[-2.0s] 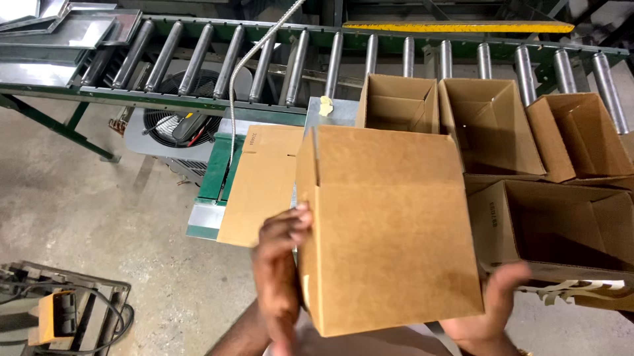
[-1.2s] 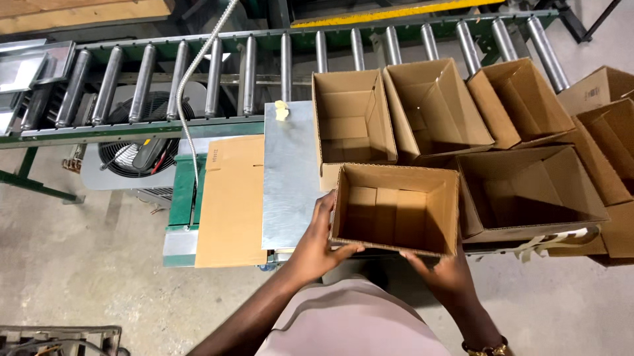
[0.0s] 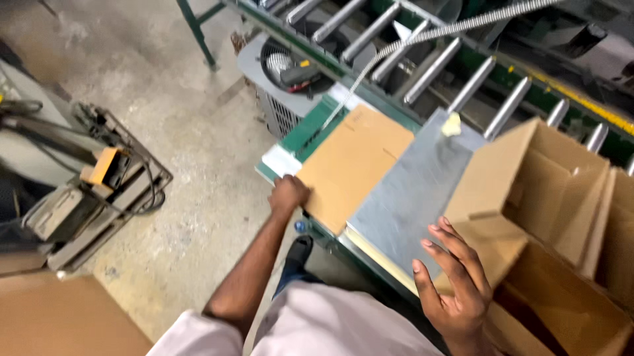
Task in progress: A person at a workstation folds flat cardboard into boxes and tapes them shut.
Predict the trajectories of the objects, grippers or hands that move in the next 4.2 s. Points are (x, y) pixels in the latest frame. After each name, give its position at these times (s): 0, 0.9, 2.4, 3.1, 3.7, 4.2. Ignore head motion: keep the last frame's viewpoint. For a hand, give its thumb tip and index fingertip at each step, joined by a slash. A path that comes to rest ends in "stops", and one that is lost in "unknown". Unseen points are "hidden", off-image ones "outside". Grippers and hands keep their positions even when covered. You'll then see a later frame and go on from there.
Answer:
narrow cardboard box: (352, 166) (369, 119) (416, 193) (416, 203) (420, 200) (416, 207)
left hand: (311, 184)/(290, 181) (270, 121)/(272, 102) (365, 143)/(373, 121) (385, 168)/(380, 149) (436, 248)/(469, 209) (441, 230)/(464, 209)
right hand: (419, 260)/(424, 243) (461, 197)/(534, 192) (444, 253)/(456, 243) (445, 250)/(520, 266) (452, 254)/(469, 251) outside

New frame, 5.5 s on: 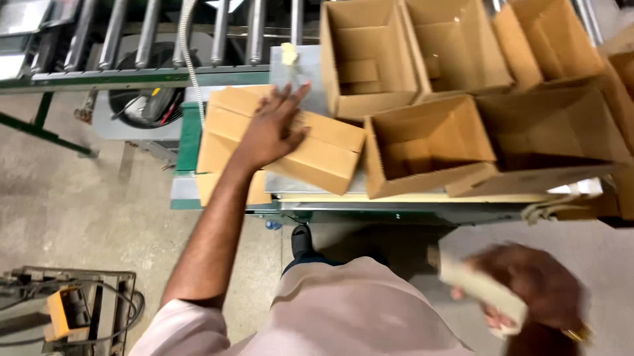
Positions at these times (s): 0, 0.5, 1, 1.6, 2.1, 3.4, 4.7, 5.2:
strip of masking tape: (480, 289) (308, 136) (293, 137) (271, 125) (271, 131) (275, 134) (270, 126) (274, 129)
left hand: (307, 129)/(307, 87) (249, 85)/(270, 74) (265, 108)/(257, 114) (223, 92)/(218, 104) (215, 108)/(210, 119) (209, 100)/(206, 102) (193, 97)/(182, 96) (204, 108)/(184, 101)
right hand: (500, 299)/(489, 307) (297, 122)/(296, 111) (300, 135)/(298, 126) (289, 139)/(288, 111) (294, 138)/(293, 108) (318, 162)/(317, 125) (343, 146)/(347, 135) (344, 145)/(350, 137)

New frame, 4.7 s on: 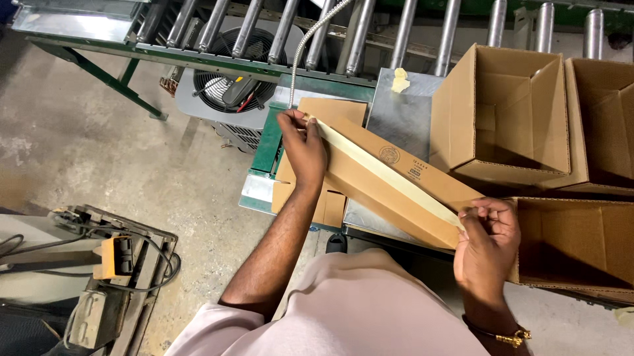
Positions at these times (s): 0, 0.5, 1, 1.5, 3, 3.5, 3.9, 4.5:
narrow cardboard box: (394, 183) (394, 183) (393, 180) (385, 180) (397, 180) (390, 178) (392, 179) (386, 169)
strip of masking tape: (386, 173) (388, 176) (388, 175) (385, 174) (399, 182) (392, 179) (396, 180) (386, 166)
left hand: (310, 121)/(301, 120) (314, 131)/(298, 122) (383, 152)/(380, 152) (374, 153)/(382, 141) (361, 148)/(332, 113) (353, 150)/(337, 128) (351, 131)/(334, 108) (465, 217)/(477, 183)
right hand: (463, 214)/(475, 206) (464, 213)/(479, 210) (460, 211)/(476, 212) (454, 205)/(460, 192) (475, 221)/(478, 217) (463, 208)/(463, 198) (479, 213)/(459, 212) (479, 210)/(452, 207)

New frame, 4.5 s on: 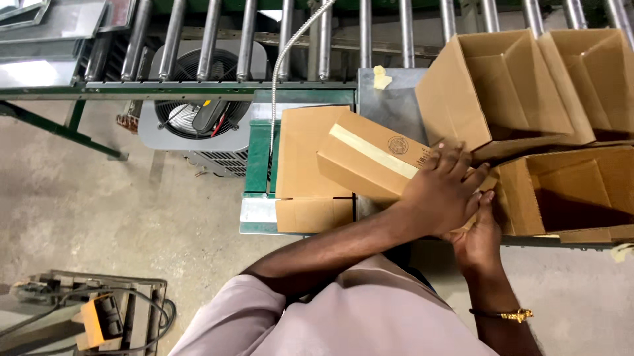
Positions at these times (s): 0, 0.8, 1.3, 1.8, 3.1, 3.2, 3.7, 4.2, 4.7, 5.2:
narrow cardboard box: (396, 166) (398, 192) (389, 168) (415, 135) (418, 126) (408, 104) stops
narrow cardboard box: (309, 170) (309, 170) (309, 170) (309, 170) (299, 141) (297, 168) (383, 272) (422, 249) (434, 222) (433, 225)
strip of masking tape: (391, 163) (398, 196) hidden hidden hidden hidden hidden hidden hidden hidden
left hand: (482, 197)/(486, 163) (351, 113)/(330, 126) (306, 118)/(333, 107) (367, 107)/(361, 100) (225, 230)/(213, 219) (228, 251)/(221, 241) (319, 300)/(332, 303) (358, 277)/(387, 270) (382, 256)/(329, 217) (350, 245)/(347, 224)
right hand: (491, 188)/(461, 190) (489, 204)/(465, 189) (379, 270)/(382, 262) (405, 236)/(414, 216) (381, 194)/(389, 170) (401, 192)/(406, 182) (506, 251)/(495, 224) (473, 286)/(518, 245) (473, 263)/(535, 230) (496, 263)/(489, 232)

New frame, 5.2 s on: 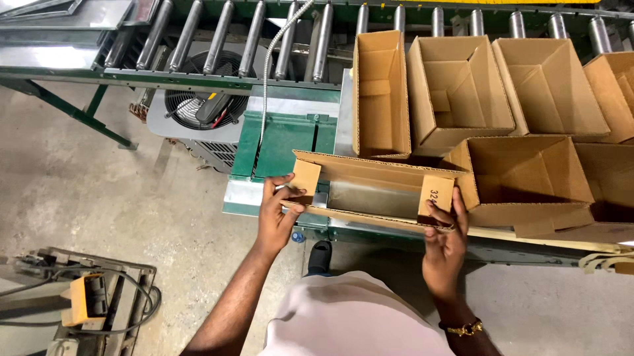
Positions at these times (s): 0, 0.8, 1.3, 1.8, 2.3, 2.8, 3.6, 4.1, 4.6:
narrow cardboard box: (374, 193) (362, 194) (366, 192) (363, 190) (368, 192) (359, 194) stops
strip of masking tape: hidden hidden hidden hidden hidden outside outside outside (485, 328)
left hand: (300, 206)/(305, 193) (314, 181)/(307, 180) (318, 171)/(324, 171) (340, 191)/(360, 168) (384, 224)/(392, 171) (379, 224)/(383, 173) (383, 229)/(387, 175) (386, 228)/(390, 175) (384, 224)/(385, 173)
right hand: (428, 231)/(428, 207) (417, 205)/(431, 187) (448, 229)/(456, 211) (445, 226)/(449, 198) (616, 300)/(592, 269) outside outside outside (568, 337)/(542, 325)

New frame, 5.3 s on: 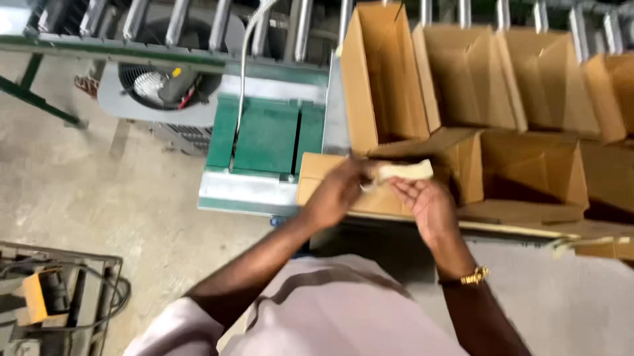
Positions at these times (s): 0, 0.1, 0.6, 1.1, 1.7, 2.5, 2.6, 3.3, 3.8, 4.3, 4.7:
strip of masking tape: (401, 172) (394, 181) (416, 178) (418, 184) (386, 203) (401, 205) (411, 213) (400, 193) (387, 195) (388, 199) (428, 260)
left hand: (356, 191)/(376, 169) (347, 178)/(372, 168) (410, 196)/(412, 172) (414, 190)/(411, 184) (402, 187)/(399, 186) (402, 189)/(403, 194) (412, 205)/(410, 206) (398, 189)/(398, 191) (376, 186)/(377, 190) (361, 177)/(354, 177) (436, 303)/(437, 268)
right hand: (418, 185)/(403, 185) (416, 186)/(404, 187) (425, 179)/(406, 182) (411, 186)/(409, 189) (400, 187)/(396, 185) (413, 199)/(395, 184) (434, 210)/(401, 194) (379, 213)/(383, 218) (382, 216)/(396, 223) (385, 230)/(401, 235) (433, 286)/(433, 295)

